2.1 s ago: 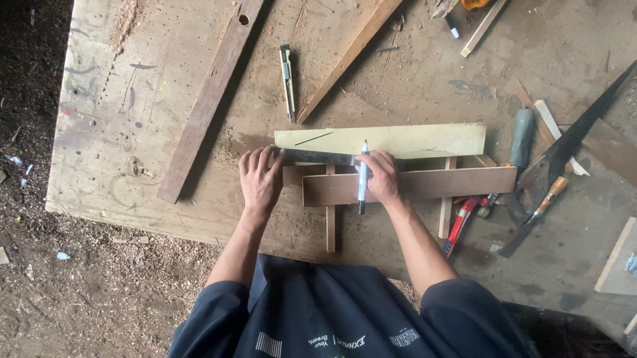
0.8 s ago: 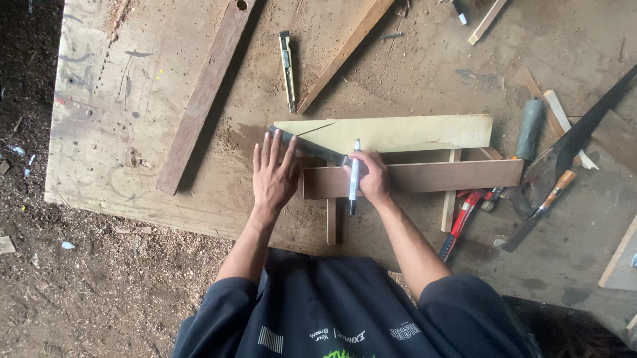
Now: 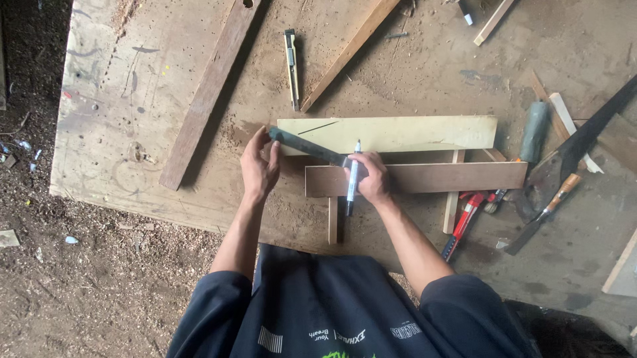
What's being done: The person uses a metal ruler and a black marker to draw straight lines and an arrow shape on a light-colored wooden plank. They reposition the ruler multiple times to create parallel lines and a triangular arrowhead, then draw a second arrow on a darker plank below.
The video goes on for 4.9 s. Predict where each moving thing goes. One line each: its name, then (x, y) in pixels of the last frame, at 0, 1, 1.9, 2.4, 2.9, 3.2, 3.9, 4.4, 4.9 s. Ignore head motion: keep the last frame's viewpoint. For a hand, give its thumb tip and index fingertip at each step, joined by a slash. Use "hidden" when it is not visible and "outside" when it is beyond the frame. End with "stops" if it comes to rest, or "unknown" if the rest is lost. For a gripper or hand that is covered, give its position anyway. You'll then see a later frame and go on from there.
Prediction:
white marker with black end: (353, 177) (353, 176) (344, 137) (340, 137) (366, 137) (376, 165) (371, 168) (347, 129) (345, 127)
left hand: (275, 142)/(263, 126) (310, 171)/(311, 146) (316, 170)/(315, 144) (316, 171)/(315, 143) (314, 174)/(315, 143) (317, 172)/(317, 143) (318, 171)/(318, 141) stops
right hand: (344, 168)/(351, 157) (346, 166)/(352, 155) (321, 133)/(320, 129) (315, 134)/(316, 130) (349, 128)/(349, 113) (357, 167)/(363, 149) (356, 164)/(361, 155) (327, 126)/(327, 128) (327, 126)/(326, 127)

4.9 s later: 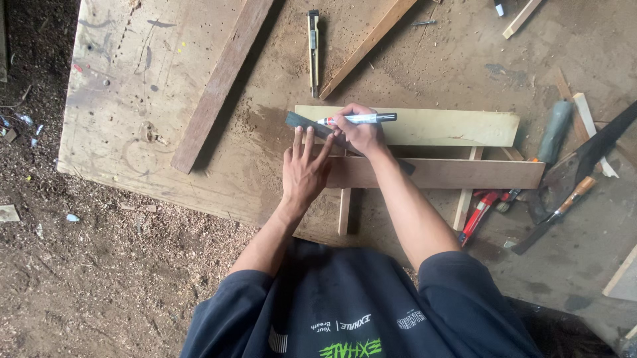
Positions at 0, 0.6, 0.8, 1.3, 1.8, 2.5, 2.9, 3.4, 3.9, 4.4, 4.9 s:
white marker with black end: (356, 119) (358, 113) (358, 113) (357, 114) (354, 110) (362, 107) (358, 106) (360, 108) (361, 111) (362, 111) (373, 114)
right hand: (337, 117)/(336, 119) (340, 109)/(338, 114) (338, 110)/(338, 115) (335, 114)/(337, 117) (330, 112)/(334, 115) (345, 121)/(350, 122) (344, 121)/(347, 121) (341, 121)/(344, 118) (339, 121)/(344, 118) (339, 120)/(344, 118) (351, 123)/(352, 123)

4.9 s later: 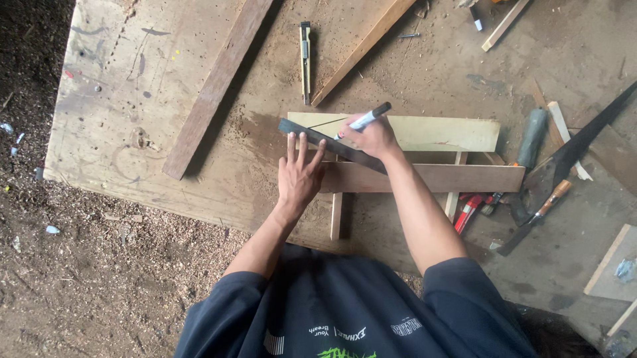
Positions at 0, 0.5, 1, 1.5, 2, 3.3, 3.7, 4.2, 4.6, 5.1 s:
dark metal ruler: (342, 150) (341, 150) (341, 149) (339, 151) (312, 140) (307, 149) (307, 147) (311, 146) stops
white marker with black end: (363, 120) (375, 124) (376, 127) (400, 138) (375, 157) (361, 152) (357, 150) (367, 150) (352, 143) (347, 142)
left hand: (322, 169)/(324, 138) (324, 168)/(322, 138) (323, 167)/(323, 137) (296, 141)/(268, 122) (248, 113)/(252, 117) (314, 81)/(310, 80) (310, 78)/(304, 78) (296, 144)/(279, 145) (313, 206)/(310, 211) (312, 204)/(309, 214)
right hand: (342, 129)/(343, 129) (351, 131)/(353, 136) (353, 131)/(352, 135) (385, 131)/(385, 120) (364, 150)/(364, 141) (349, 144)/(349, 133) (345, 142)/(344, 132) (358, 140)/(359, 125) (340, 136)/(340, 125) (324, 149)/(340, 124)

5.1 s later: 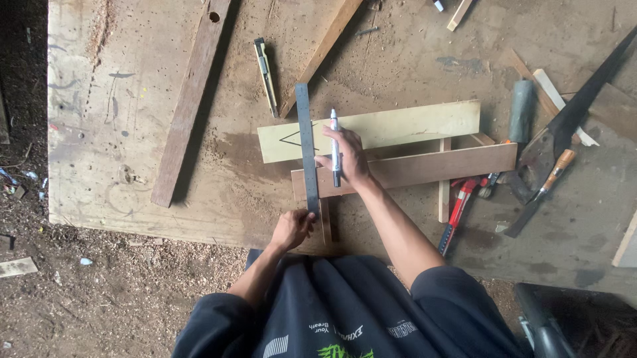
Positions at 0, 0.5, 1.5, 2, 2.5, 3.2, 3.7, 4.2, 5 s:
white marker with black end: (335, 148) (333, 149) (330, 146) (331, 145) (331, 144) (330, 145) (327, 144) (355, 141) (352, 130)
left hand: (313, 214)/(313, 223) (316, 211)/(314, 221) (319, 212)/(317, 221) (318, 211)/(317, 221) (319, 211)/(317, 220) (318, 212)/(317, 220) (317, 172)/(297, 120) (314, 167)/(301, 112) (315, 167)/(304, 112)
right hand: (314, 159)/(326, 131) (315, 162)/(324, 135) (312, 160)/(321, 133) (311, 159)/(321, 132) (312, 159)/(321, 132) (312, 160)/(320, 133) (321, 140)/(316, 128) (343, 136)/(339, 121) (334, 126)/(334, 121)

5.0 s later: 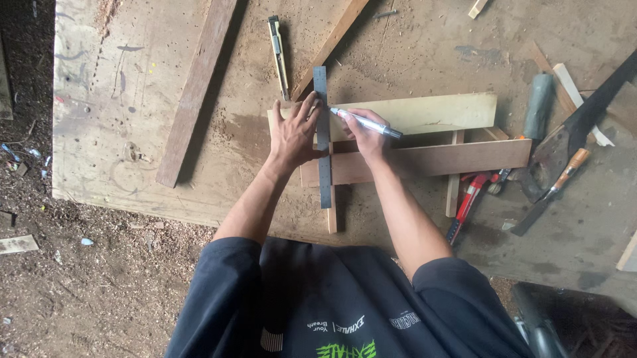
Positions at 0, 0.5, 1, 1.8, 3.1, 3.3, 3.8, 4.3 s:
white marker with black end: (366, 122) (365, 123) (368, 124) (371, 122) (373, 128) (373, 125) (381, 125) (379, 140)
left hand: (326, 157)/(318, 101) (328, 157)/(320, 100) (326, 157)/(320, 102) (327, 156)/(320, 102) (328, 158)/(321, 102) (328, 157)/(321, 102) (327, 154)/(314, 101) (327, 198)/(312, 208)
right hand: (349, 117)/(348, 111) (349, 116)/(348, 111) (350, 116)/(348, 113) (352, 118)/(350, 119) (350, 124)/(350, 128) (354, 122)/(352, 123) (364, 118)/(361, 121) (364, 135)/(363, 132)

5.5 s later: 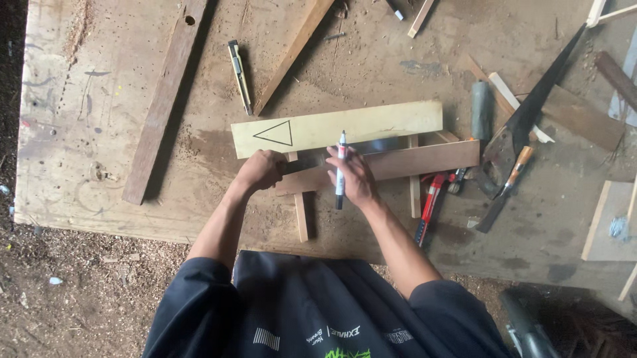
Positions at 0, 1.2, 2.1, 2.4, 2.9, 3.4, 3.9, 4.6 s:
dark metal ruler: (333, 157) (352, 139) stops
white marker with black end: (340, 170) (347, 146) (354, 144) stops
left hand: (276, 171)/(286, 167) (296, 176)/(293, 161) (311, 187)/(307, 161) (314, 181)/(307, 159) (315, 179)/(305, 156) stops
right hand: (330, 173)/(331, 161) (337, 145)/(335, 137) (341, 145)/(340, 134) (342, 146)/(341, 136) (345, 144)/(346, 133) stops

